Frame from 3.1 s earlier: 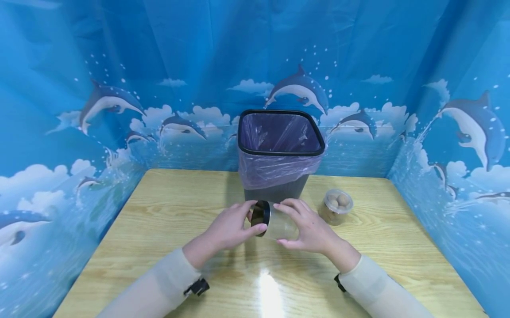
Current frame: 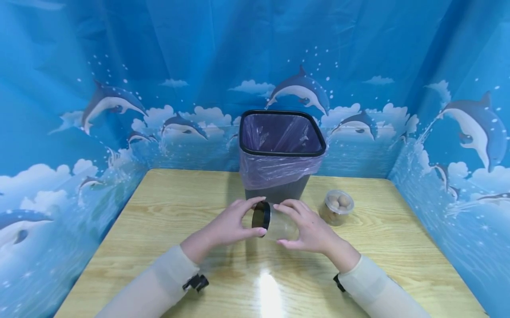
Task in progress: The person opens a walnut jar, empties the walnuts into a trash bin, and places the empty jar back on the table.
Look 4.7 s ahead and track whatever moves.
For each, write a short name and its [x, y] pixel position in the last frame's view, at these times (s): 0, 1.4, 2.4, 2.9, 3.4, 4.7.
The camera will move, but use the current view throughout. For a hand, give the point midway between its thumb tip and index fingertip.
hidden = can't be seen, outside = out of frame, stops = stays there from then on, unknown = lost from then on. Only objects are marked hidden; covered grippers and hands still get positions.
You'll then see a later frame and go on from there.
black jar lid: [261, 218] [262, 219] [262, 220] [261, 221] [256, 223] [234, 218]
empty clear plastic jar: [280, 223] [281, 224] [281, 225] [280, 226] [275, 225] [250, 222]
left hand: [265, 213] [266, 216] [264, 217] [264, 218] [260, 220] [240, 215]
right hand: [275, 224] [277, 225] [276, 227] [275, 228] [277, 228] [294, 221]

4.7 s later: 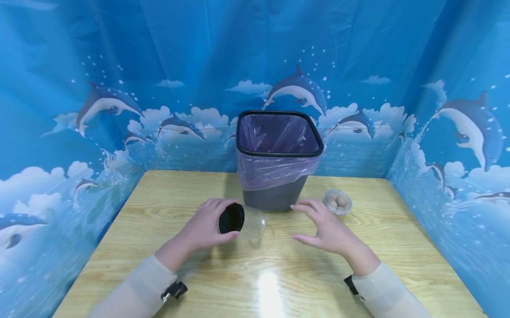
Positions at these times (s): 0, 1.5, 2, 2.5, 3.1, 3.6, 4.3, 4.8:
black jar lid: [231, 219] [216, 209] [213, 205] stops
empty clear plastic jar: [248, 223] [224, 218] [217, 217] stops
left hand: [237, 216] [220, 206] [218, 202] stops
right hand: [291, 222] [321, 214] [327, 213] [334, 211] [343, 209] [348, 207] [355, 205] [355, 204]

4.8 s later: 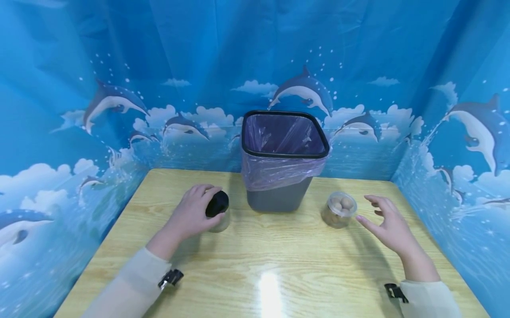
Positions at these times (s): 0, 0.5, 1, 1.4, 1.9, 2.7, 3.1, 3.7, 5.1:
left hand: [223, 200] [229, 205] [235, 208] [240, 211] [245, 214] [252, 216] [256, 218] [262, 221] [274, 221]
right hand: [361, 207] [360, 206] [356, 206] [353, 206] [352, 205] [346, 205] stops

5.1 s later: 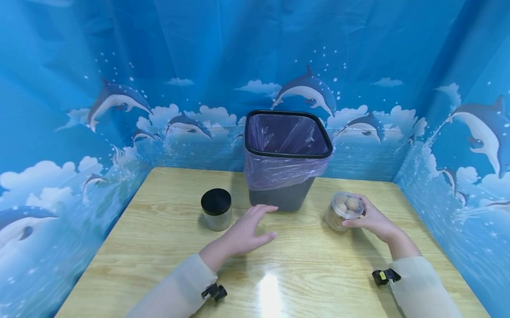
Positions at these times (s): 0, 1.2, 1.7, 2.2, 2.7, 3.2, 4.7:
clear-lidded jar of walnuts: [344, 212] [340, 218] [337, 221] [332, 224] [328, 225] [322, 224] [311, 222]
left hand: [276, 221] [291, 218] [298, 217] [304, 217] [308, 217] stops
right hand: [347, 208] [343, 214] [338, 218] [333, 222] [328, 223] [322, 226] [314, 222]

